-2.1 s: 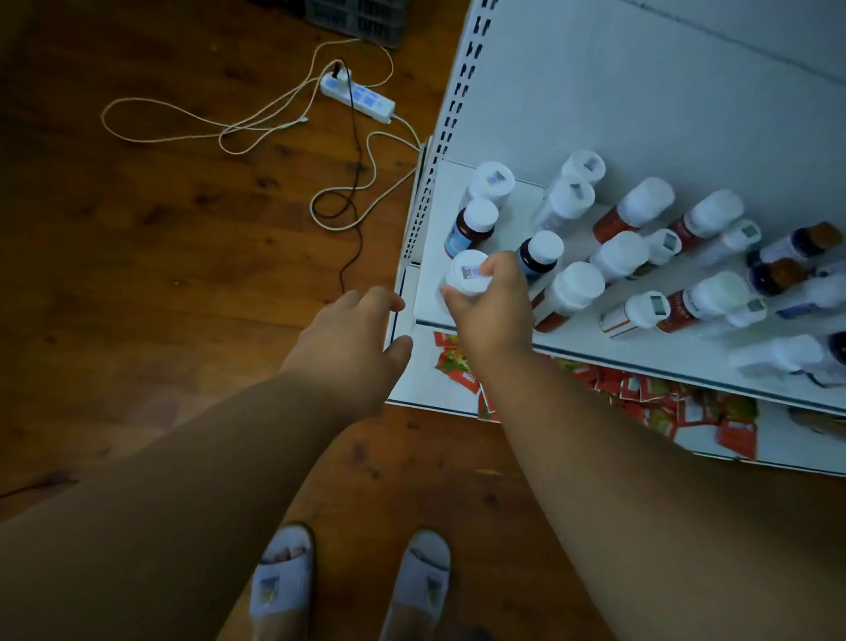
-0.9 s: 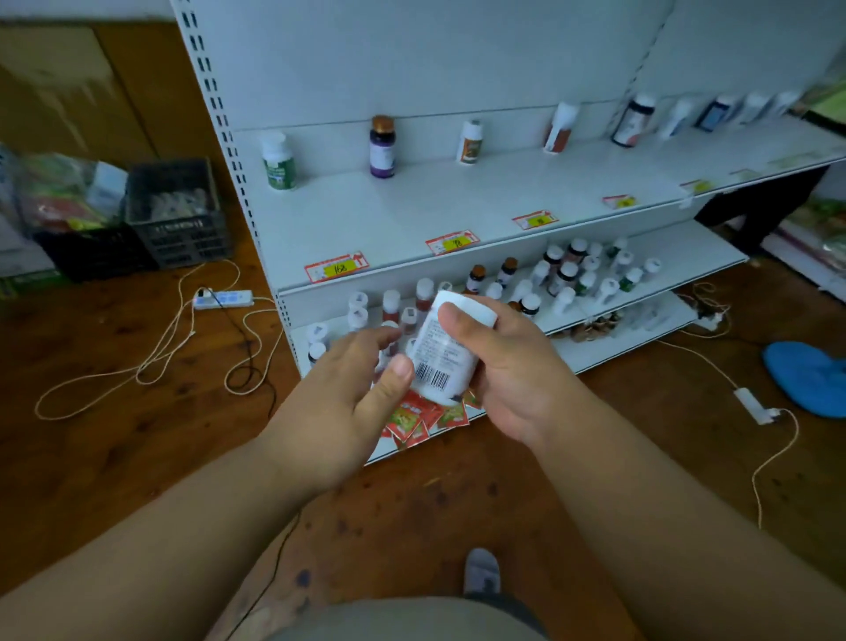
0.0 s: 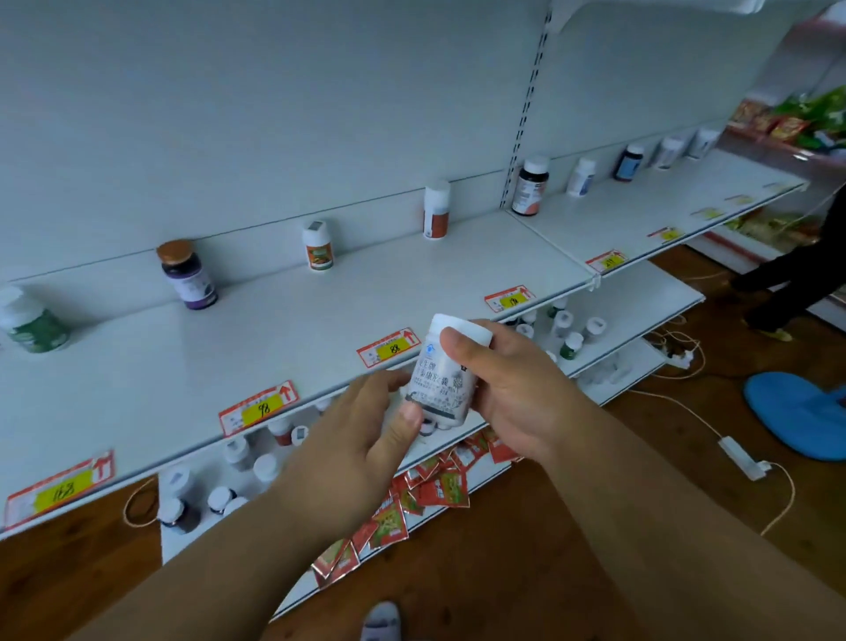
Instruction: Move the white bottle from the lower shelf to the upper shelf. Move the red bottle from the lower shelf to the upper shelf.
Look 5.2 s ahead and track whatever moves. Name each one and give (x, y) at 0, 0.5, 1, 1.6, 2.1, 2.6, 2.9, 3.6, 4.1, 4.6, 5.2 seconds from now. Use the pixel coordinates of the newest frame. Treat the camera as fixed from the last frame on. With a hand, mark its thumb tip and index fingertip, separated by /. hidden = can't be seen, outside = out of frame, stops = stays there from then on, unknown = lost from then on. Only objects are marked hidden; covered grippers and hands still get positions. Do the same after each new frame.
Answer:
white bottle with grey printed label: (447, 370) (622, 294) (783, 230) outside (801, 167) (732, 148) (702, 149) (721, 135) stops
left hand: (411, 405)/(418, 369) (627, 276)/(605, 275) (816, 217)/(775, 224) outside outside/(793, 165) (762, 154)/(735, 142) (733, 146)/(719, 123) (749, 150)/(733, 130) (787, 197)/(768, 182) outside (765, 465)/(737, 475)
right hand: (429, 331)/(432, 338) (631, 251)/(624, 253) (805, 196)/(802, 187) outside (834, 140)/(824, 129) (760, 134)/(753, 119) (735, 135)/(727, 121) (759, 128)/(758, 111) (796, 151)/(781, 136) outside (734, 415)/(689, 401)

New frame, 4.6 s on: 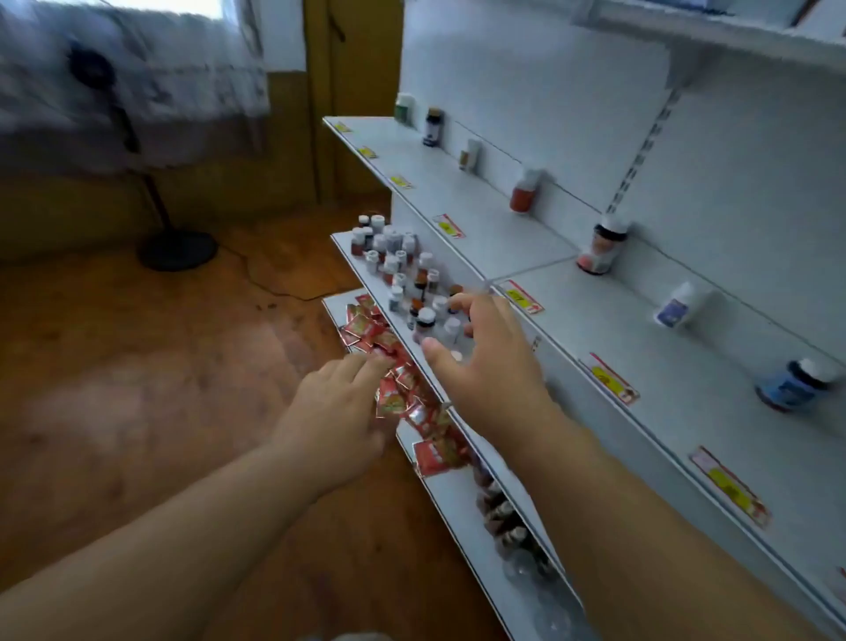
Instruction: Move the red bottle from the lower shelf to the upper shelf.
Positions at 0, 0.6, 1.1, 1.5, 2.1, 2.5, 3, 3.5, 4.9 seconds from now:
red-label bottle with white cap: (358, 242) (358, 242) (358, 242) (358, 242) (358, 242) (355, 241) (273, 160) (278, 112) (521, 200)
left hand: (394, 417)/(388, 366) (274, 249)/(272, 225) (240, 179)/(243, 161) (286, 167)/(296, 156) (302, 211)/(317, 203) (325, 238)/(335, 230) (241, 137)/(276, 156) (226, 90)/(283, 116) (485, 191)/(502, 176)
right hand: (426, 338)/(447, 300) (301, 217)/(312, 193) (265, 166)/(279, 159) (305, 169)/(320, 167) (327, 216)/(343, 220) (347, 232)/(358, 236) (271, 134)/(286, 149) (270, 78)/(284, 81) (510, 162)/(536, 171)

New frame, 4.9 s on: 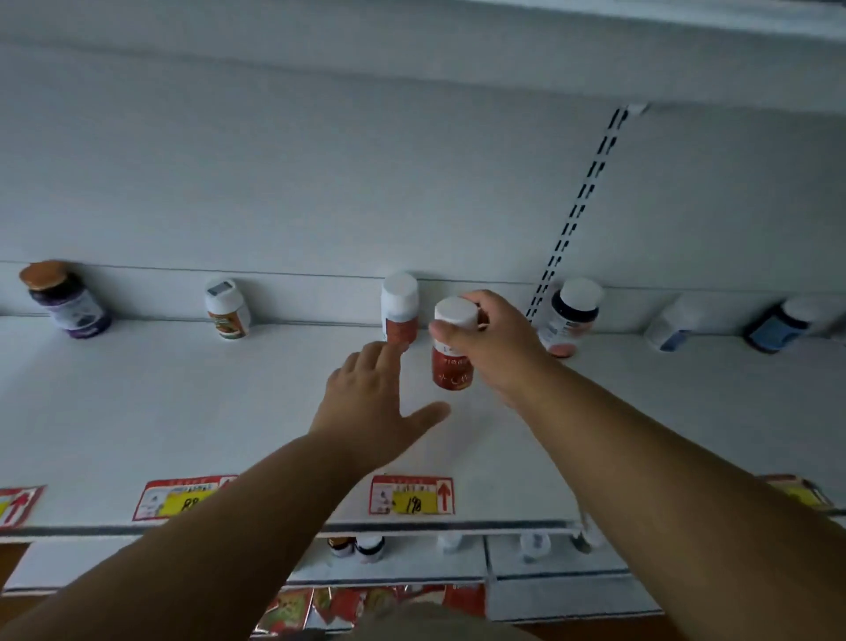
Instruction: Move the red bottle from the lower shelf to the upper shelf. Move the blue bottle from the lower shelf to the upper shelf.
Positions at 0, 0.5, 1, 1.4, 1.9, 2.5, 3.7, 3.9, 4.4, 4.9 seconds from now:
red-label bottle with white cap: (453, 344) (435, 310) (443, 314) stops
dark bottle with blue label: (62, 510) (62, 510) (62, 510) (62, 510) (62, 510) (62, 510) outside outside hidden hidden
left hand: (451, 402)/(410, 337) (414, 353)/(405, 282) (391, 372)/(390, 294) (177, 537)/(158, 439) outside outside outside outside unknown
right hand: (429, 322)/(456, 298) (421, 307)/(443, 286) (417, 345)/(455, 309) (214, 431)/(248, 373) outside outside outside outside unknown

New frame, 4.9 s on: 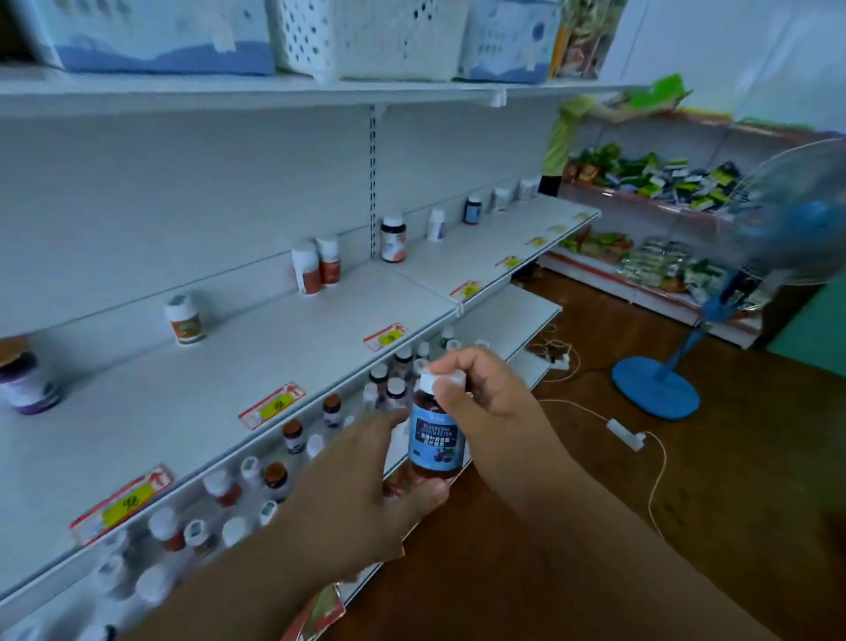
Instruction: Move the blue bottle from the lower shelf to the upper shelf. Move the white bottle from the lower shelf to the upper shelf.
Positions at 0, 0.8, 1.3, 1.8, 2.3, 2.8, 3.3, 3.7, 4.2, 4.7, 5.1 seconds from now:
dark bottle with blue label: (438, 423) (602, 262) (537, 226) (492, 218) (472, 217) (483, 206) stops
left hand: (450, 483)/(422, 403) (624, 273)/(602, 257) (556, 227)/(527, 219) (513, 210)/(494, 199) (499, 212)/(481, 189) (510, 216)/(492, 199) (524, 268)/(499, 260) (544, 379)/(511, 381) (395, 507)/(340, 520) outside outside
right hand: (438, 379)/(432, 377) (620, 225)/(618, 223) (548, 195)/(550, 193) (509, 195)/(507, 193) (493, 194)/(486, 192) (506, 195)/(498, 187) (513, 222)/(497, 215) (526, 321)/(499, 315) (371, 477)/(329, 476) outside outside/(106, 637)

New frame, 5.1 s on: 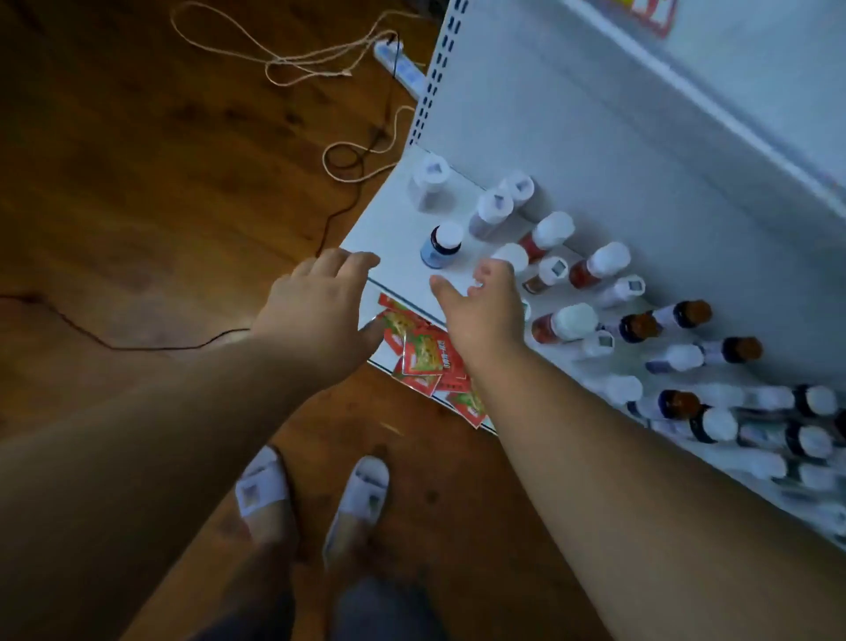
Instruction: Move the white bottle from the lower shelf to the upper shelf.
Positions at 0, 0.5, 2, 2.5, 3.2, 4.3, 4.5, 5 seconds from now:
dark bottle with blue label: (442, 244) (437, 244) hidden hidden outside outside outside hidden
left hand: (394, 316)/(376, 248) (397, 294)/(390, 246) unknown
right hand: (431, 275)/(474, 260) (426, 239)/(447, 231) unknown

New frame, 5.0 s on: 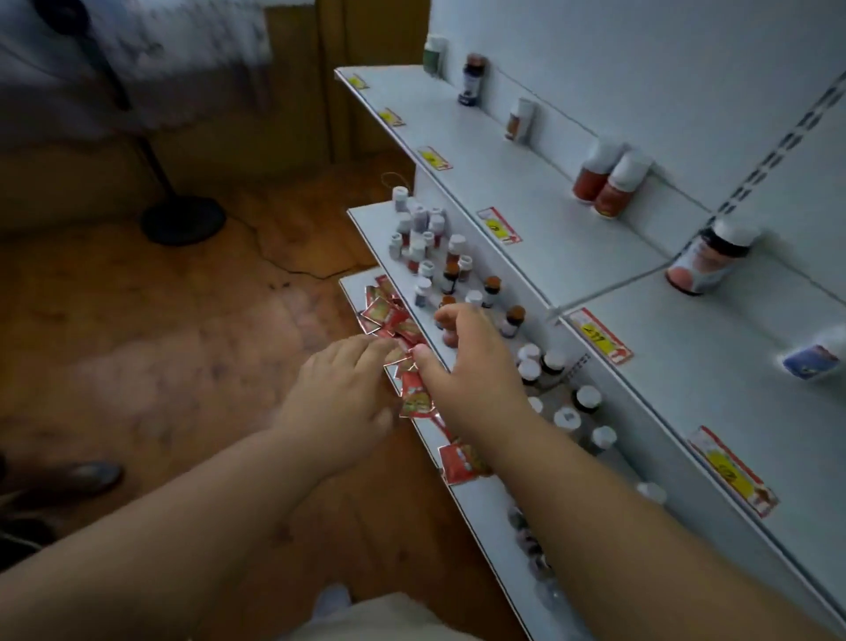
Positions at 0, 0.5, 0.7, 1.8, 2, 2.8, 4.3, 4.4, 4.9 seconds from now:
white bottle with grey printed label: (399, 198) (399, 198) (399, 198) (399, 198) (399, 198) (393, 200) (325, 174) (361, 199) (482, 382)
left hand: (396, 405)/(389, 348) (311, 242)/(307, 211) (291, 189)/(287, 160) (311, 166)/(325, 153) (322, 176)/(337, 165) (357, 196)/(370, 185) (268, 118)/(345, 153) (299, 134)/(374, 165) (408, 323)/(514, 343)
right hand: (418, 346)/(432, 316) (345, 212)/(356, 199) (317, 165)/(327, 153) (329, 167)/(346, 167) (341, 177)/(355, 177) (385, 194)/(396, 186) (321, 104)/(351, 154) (369, 128)/(388, 177) (501, 327)/(537, 367)

